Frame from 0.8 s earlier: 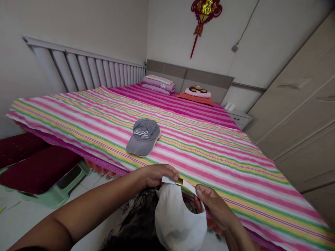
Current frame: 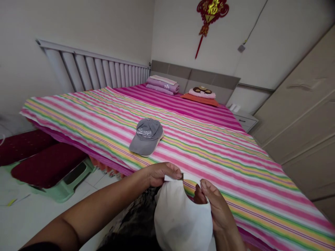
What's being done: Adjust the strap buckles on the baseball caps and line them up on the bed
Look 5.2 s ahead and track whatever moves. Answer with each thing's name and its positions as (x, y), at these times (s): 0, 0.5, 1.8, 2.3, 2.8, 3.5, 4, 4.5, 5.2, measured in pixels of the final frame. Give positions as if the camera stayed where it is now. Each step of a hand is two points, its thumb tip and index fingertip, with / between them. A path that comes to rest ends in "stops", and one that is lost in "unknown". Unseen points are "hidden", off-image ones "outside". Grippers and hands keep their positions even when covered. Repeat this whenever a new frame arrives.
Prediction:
white CK baseball cap: (182, 219) (185, 215) (182, 193) (186, 177) (203, 182) (272, 160) (254, 159) (251, 157) (247, 155)
right hand: (201, 182)/(204, 196) (199, 178)/(198, 186) (192, 187)/(187, 180) (197, 210)/(193, 199) (211, 214)/(209, 205) (271, 180)/(277, 180) (261, 179)/(259, 178) unknown

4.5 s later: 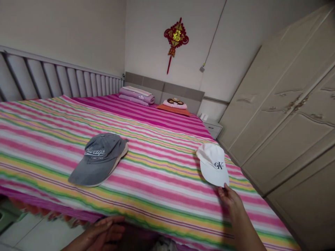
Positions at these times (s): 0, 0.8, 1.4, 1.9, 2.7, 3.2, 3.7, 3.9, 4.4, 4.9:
white CK baseball cap: (212, 169) (208, 168) (202, 173) stops
gray "Always" baseball cap: (99, 158) (99, 158) (99, 158) (98, 158) (123, 187) outside outside outside outside outside
left hand: (113, 218)/(123, 218) (111, 221)/(121, 218) (87, 194)/(86, 197) (77, 182)/(75, 185) (82, 217)/(99, 194) (72, 240)/(95, 230) (96, 205)/(108, 202) (96, 212)/(105, 210) (100, 220)/(114, 218) (100, 240)/(108, 235)

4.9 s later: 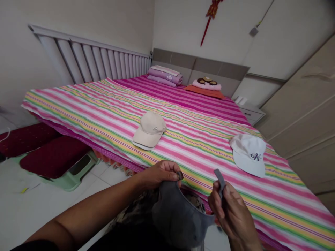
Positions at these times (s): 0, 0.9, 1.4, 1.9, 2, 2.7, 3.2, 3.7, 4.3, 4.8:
gray "Always" baseball cap: (179, 217) (179, 219) (179, 221) (178, 219) (178, 219) (178, 216) (177, 216) (177, 216) (177, 213) (178, 208)
left hand: (179, 177)/(180, 177) (186, 183)/(187, 182) (185, 182)/(186, 179) (186, 180)/(186, 178) (186, 180)/(186, 177) (186, 175)/(183, 178) (184, 176)/(178, 177) (179, 176)/(174, 178) (187, 180)/(183, 176) (180, 173)/(177, 169)
right hand: (221, 186)/(214, 184) (194, 183)/(193, 189) (190, 184)/(189, 188) (190, 180)/(189, 186) (191, 179)/(189, 186) (185, 183)/(187, 178) (187, 188)/(188, 185) (189, 192)/(190, 189) (188, 183)/(189, 180) (200, 185)/(198, 190)

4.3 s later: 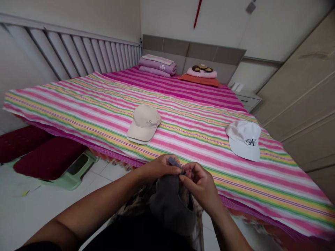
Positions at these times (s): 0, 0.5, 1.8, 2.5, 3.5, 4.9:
left hand: (181, 171)/(178, 167) (174, 164)/(170, 161) (178, 177)/(175, 173) (181, 182)/(186, 177) (180, 181)/(181, 178) (180, 178)/(181, 179)
right hand: (182, 174)/(183, 170) (193, 175)/(192, 180) (178, 179)/(179, 175) (188, 173)/(187, 173) (185, 175)/(185, 174) (181, 180)/(185, 175)

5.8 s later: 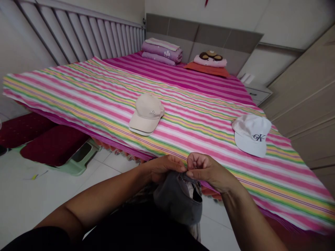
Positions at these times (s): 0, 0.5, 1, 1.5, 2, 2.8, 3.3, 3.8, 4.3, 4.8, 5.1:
gray "Always" baseball cap: (178, 198) (178, 197) (177, 196) (177, 196) (177, 197) (177, 195) (176, 195) (175, 195) (175, 196) (174, 195) (173, 193)
left hand: (184, 169)/(184, 171) (184, 172)/(185, 170) (184, 168)/(186, 169) (185, 170)/(185, 169) (185, 170)/(185, 170) (185, 169)/(184, 168) (185, 170)/(185, 169) (184, 169)/(181, 164) (185, 169)/(181, 169) (175, 168)/(173, 166) (172, 162)/(169, 160)
right hand: (187, 174)/(191, 169) (188, 172)/(192, 167) (187, 168)/(192, 165) (189, 171)/(190, 162) (187, 170)/(195, 165) (189, 170)/(197, 166) (188, 169)/(199, 167) (183, 174)/(183, 168) (183, 174)/(184, 172) (183, 176)/(188, 174) (183, 174)/(183, 176)

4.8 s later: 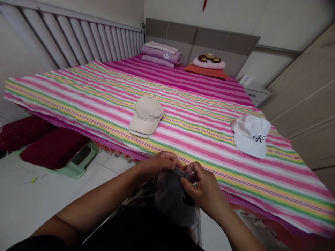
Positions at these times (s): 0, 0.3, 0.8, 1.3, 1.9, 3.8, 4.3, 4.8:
gray "Always" baseball cap: (174, 197) (172, 195) (175, 196) (176, 195) (177, 191) (173, 165) (174, 163) (179, 159)
left hand: (175, 170)/(172, 168) (171, 164)/(168, 162) (182, 169)/(184, 174) (181, 173)/(176, 168) (183, 164)/(182, 168) unknown
right hand: (183, 178)/(188, 176) (183, 176)/(182, 178) (189, 170)/(190, 179) (193, 169)/(193, 177) (192, 166)/(193, 174) (193, 178)/(189, 167) (197, 181)/(192, 175) (198, 185)/(196, 177)

